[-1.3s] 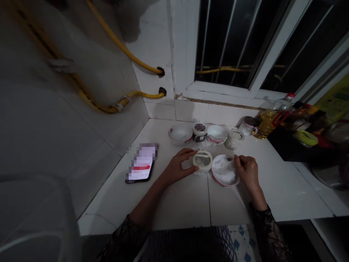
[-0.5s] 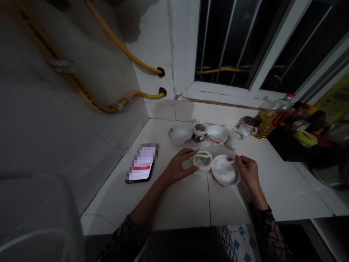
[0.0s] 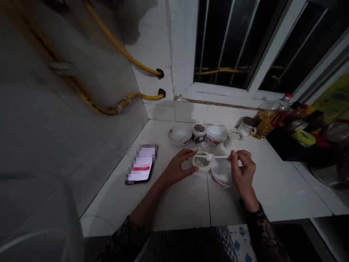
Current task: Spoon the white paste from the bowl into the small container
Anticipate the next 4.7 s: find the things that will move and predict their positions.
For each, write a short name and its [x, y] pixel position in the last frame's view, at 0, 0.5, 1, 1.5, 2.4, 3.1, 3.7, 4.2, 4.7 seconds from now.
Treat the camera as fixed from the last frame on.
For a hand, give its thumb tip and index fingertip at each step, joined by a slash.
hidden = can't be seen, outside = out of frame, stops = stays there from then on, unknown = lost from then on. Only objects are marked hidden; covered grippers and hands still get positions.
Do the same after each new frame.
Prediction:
small white plastic spoon: [220, 157] [236, 158] [230, 159] [232, 160] [232, 155] [225, 162] [232, 157] [214, 159] [241, 165]
right hand: [230, 153]/[229, 164] [240, 154]/[241, 163] [234, 155]/[235, 164] [236, 154]/[239, 166] [237, 148]/[238, 160] [228, 155]/[232, 166] [237, 151]/[239, 163] [222, 158]/[221, 165] [248, 159]/[250, 169]

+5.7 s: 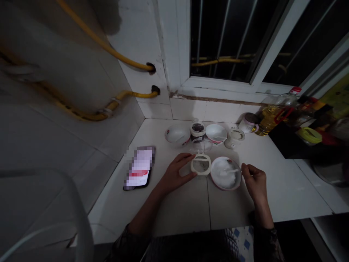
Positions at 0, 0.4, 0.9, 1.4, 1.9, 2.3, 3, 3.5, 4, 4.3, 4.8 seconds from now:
small white plastic spoon: [234, 171] [235, 171] [234, 169] [212, 166] [238, 167] [230, 168] [226, 169] [232, 168] [210, 168] [232, 162] [230, 165]
right hand: [242, 164]/[247, 178] [240, 165]/[245, 179] [240, 163]/[246, 176] [222, 165]/[220, 173] [244, 161]/[244, 170] [235, 162]/[236, 172] [232, 162]/[233, 173] [240, 161]/[244, 175] [217, 166]/[216, 173] [237, 160]/[237, 168] [235, 160]/[235, 171]

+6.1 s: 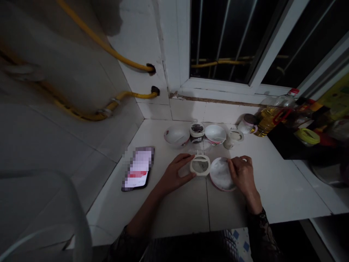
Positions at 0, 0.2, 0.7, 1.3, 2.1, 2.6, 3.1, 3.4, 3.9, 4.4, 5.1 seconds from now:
small white plastic spoon: [226, 163] [225, 164] [226, 166] [232, 164] [231, 163] [225, 166] [226, 166] [229, 165] [219, 163] [236, 166] [225, 167]
right hand: [229, 160]/[229, 167] [228, 160]/[229, 168] [229, 161]/[228, 170] [238, 157]/[239, 171] [235, 160]/[236, 168] [230, 161]/[229, 168] [230, 161]/[230, 172] [234, 158]/[235, 171] [229, 161]/[227, 171] [244, 163]/[242, 171] [228, 162]/[227, 169]

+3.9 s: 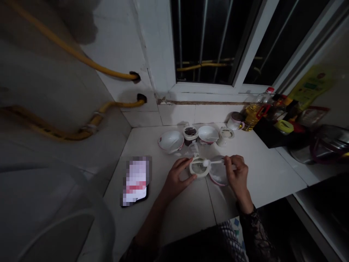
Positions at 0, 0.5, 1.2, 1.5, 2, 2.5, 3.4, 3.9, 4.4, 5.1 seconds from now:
small white plastic spoon: [216, 162] [231, 163] [221, 164] [223, 165] [226, 162] [218, 164] [221, 164] [222, 164] [226, 162] [229, 163]
right hand: [225, 159]/[224, 168] [238, 159]/[237, 166] [224, 160]/[223, 166] [227, 159]/[227, 168] [235, 156]/[234, 167] [228, 161]/[225, 168] [224, 160]/[224, 167] [225, 160]/[226, 169] [234, 156]/[234, 167] [234, 160]/[234, 167]

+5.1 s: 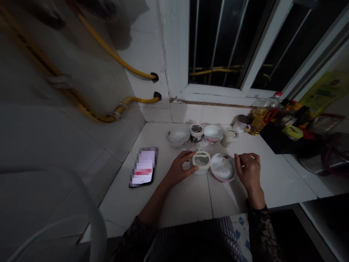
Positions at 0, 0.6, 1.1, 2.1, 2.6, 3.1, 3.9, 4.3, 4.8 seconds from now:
small white plastic spoon: [230, 158] [226, 160] [224, 161] [210, 160] [233, 157] [226, 160] [225, 162] [225, 161] [221, 155]
right hand: [235, 155]/[235, 163] [229, 156]/[229, 166] [229, 155]/[229, 167] [216, 158]/[215, 164] [239, 154]/[239, 161] [229, 156]/[229, 162] [228, 157]/[228, 168] [229, 157]/[231, 169] [232, 153]/[229, 161]

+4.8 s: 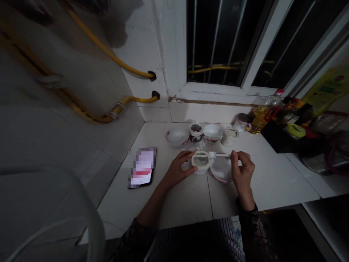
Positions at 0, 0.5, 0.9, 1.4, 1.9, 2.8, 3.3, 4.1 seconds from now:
small white plastic spoon: [221, 155] [233, 162] [229, 169] [232, 169] [229, 169] [223, 157] [229, 161] [228, 167]
right hand: [232, 153]/[229, 161] [240, 158]/[240, 168] [233, 164]/[236, 175] [237, 163]/[238, 175] [233, 164]/[236, 176] [235, 154]/[232, 165] [236, 160]/[234, 170] [231, 162]/[233, 174]

